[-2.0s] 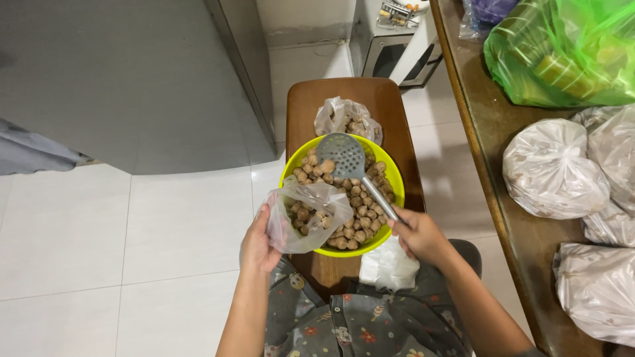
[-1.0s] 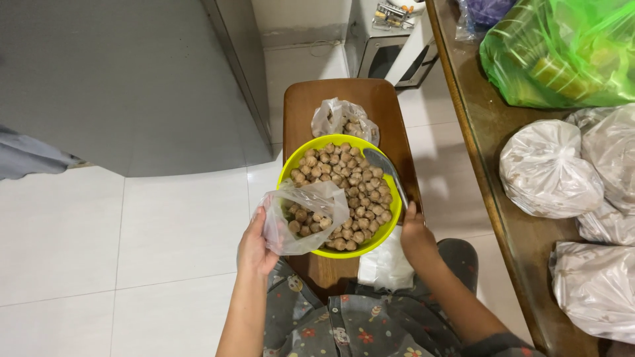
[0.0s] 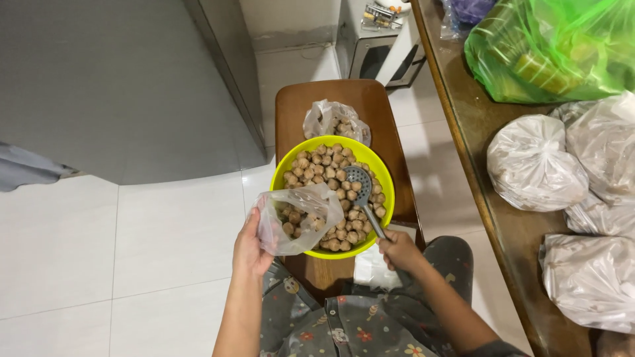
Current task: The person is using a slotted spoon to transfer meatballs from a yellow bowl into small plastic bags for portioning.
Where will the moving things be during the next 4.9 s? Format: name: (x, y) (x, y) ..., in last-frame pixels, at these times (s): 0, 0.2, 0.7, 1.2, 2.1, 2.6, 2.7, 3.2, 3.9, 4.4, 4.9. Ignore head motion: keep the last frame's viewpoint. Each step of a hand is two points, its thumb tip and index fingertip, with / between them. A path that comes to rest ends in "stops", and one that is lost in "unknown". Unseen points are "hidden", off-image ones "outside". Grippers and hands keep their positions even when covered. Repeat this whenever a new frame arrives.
gray slotted spoon with metal handle: (364, 203) (365, 205) (364, 196) (329, 212) (365, 161) (357, 178) (359, 183) (375, 162) (369, 200) (361, 200) (360, 193)
right hand: (381, 240)/(375, 237) (381, 237)/(381, 231) (393, 242)/(391, 227) (361, 265)/(360, 238) (386, 209)/(387, 183) (381, 224)/(379, 198) (385, 231)/(384, 208) (391, 207)/(394, 184) (381, 243)/(387, 229) (377, 230)/(375, 226) (375, 219)/(371, 214)

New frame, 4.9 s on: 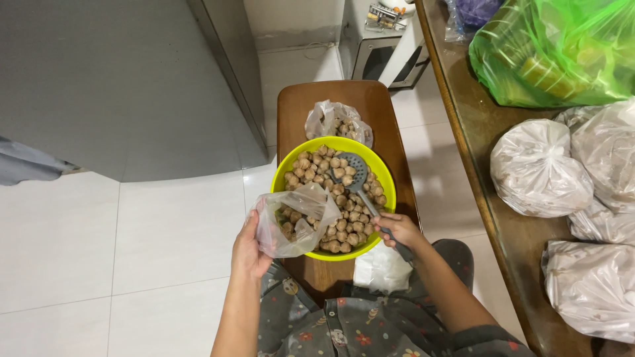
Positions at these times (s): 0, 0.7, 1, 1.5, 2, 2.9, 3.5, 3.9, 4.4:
gray slotted spoon with metal handle: (361, 193) (325, 214) (325, 211) (379, 164) (383, 181) (382, 204) (367, 207) (365, 206) (373, 197)
right hand: (375, 220)/(372, 215) (359, 264)/(357, 241) (358, 264)/(356, 237) (393, 209)/(399, 188) (401, 210)/(403, 220) (390, 252)/(396, 236) (376, 250)/(382, 238) (382, 235)/(377, 233) (388, 231)/(385, 225)

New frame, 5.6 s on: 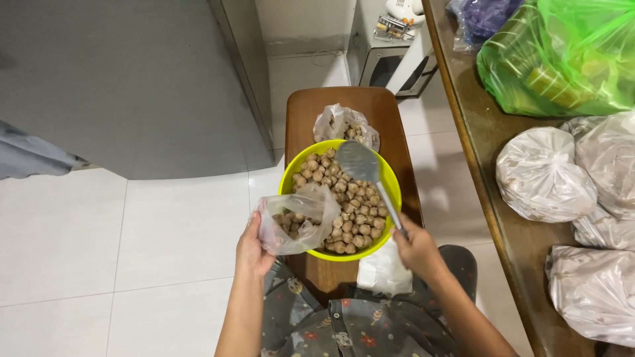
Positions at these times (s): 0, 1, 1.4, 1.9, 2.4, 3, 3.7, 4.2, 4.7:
gray slotted spoon with metal handle: (377, 182) (371, 169) (377, 193) (378, 208) (382, 218) (359, 209) (366, 198) (332, 212) (384, 165)
right hand: (392, 238)/(393, 219) (393, 214)/(392, 192) (390, 243)/(395, 223) (387, 246)/(388, 231) (394, 258)/(401, 241) (378, 240)/(373, 237) (385, 240)/(382, 231) (360, 264)/(360, 240) (397, 217)/(402, 193)

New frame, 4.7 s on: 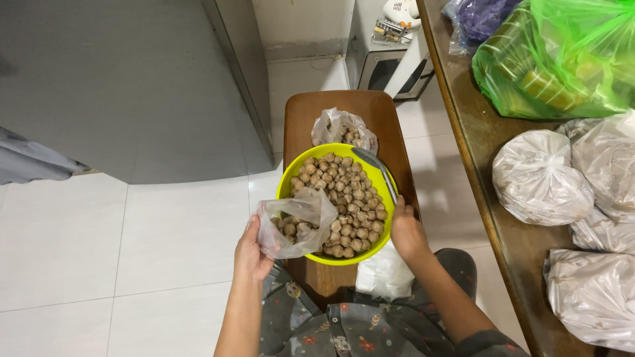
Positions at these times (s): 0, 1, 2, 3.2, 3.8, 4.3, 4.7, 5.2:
gray slotted spoon with metal handle: (382, 169) (374, 185) (359, 204) (356, 189) (368, 171) (371, 203) (375, 211) (374, 211)
right hand: (396, 220)/(401, 196) (386, 224)/(390, 214) (379, 231)/(374, 229) (380, 245)/(381, 226) (390, 192)/(392, 208) (388, 246)/(392, 232) (390, 244)/(385, 247) (393, 247)/(391, 236)

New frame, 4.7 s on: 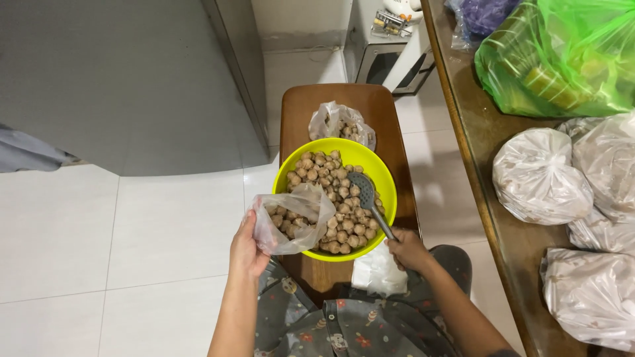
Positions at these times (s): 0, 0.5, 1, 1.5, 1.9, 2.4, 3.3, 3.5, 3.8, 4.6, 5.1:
gray slotted spoon with metal handle: (373, 208) (372, 208) (369, 217) (363, 216) (368, 208) (330, 212) (357, 217) (376, 197) (388, 176) (355, 184) (381, 191)
right hand: (388, 241)/(383, 244) (391, 245)/(389, 233) (382, 257)/(382, 242) (378, 252)/(373, 249) (383, 243)/(383, 236) (358, 267)/(360, 242) (392, 275)/(388, 248) (407, 259)/(402, 235) (397, 222)/(404, 207) (379, 236)/(379, 208) (398, 238)/(401, 220)

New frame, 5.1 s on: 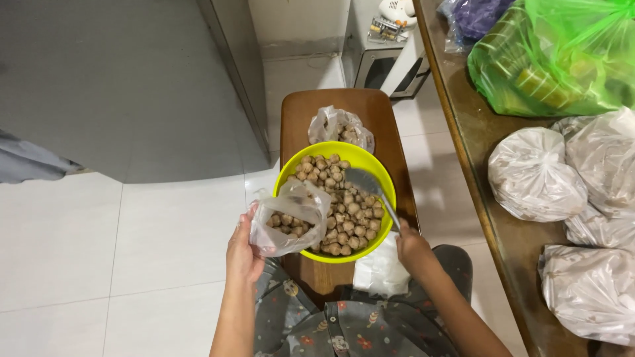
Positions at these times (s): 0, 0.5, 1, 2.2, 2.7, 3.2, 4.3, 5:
gray slotted spoon with metal handle: (380, 193) (376, 188) (383, 208) (361, 217) (365, 214) (350, 204) (326, 218) (379, 182)
right hand: (398, 239)/(400, 221) (388, 230)/(394, 214) (402, 254)/(406, 241) (378, 248)/(374, 246) (378, 247)/(377, 240) (375, 231)/(369, 227) (360, 267)/(355, 247) (393, 226)/(394, 210)

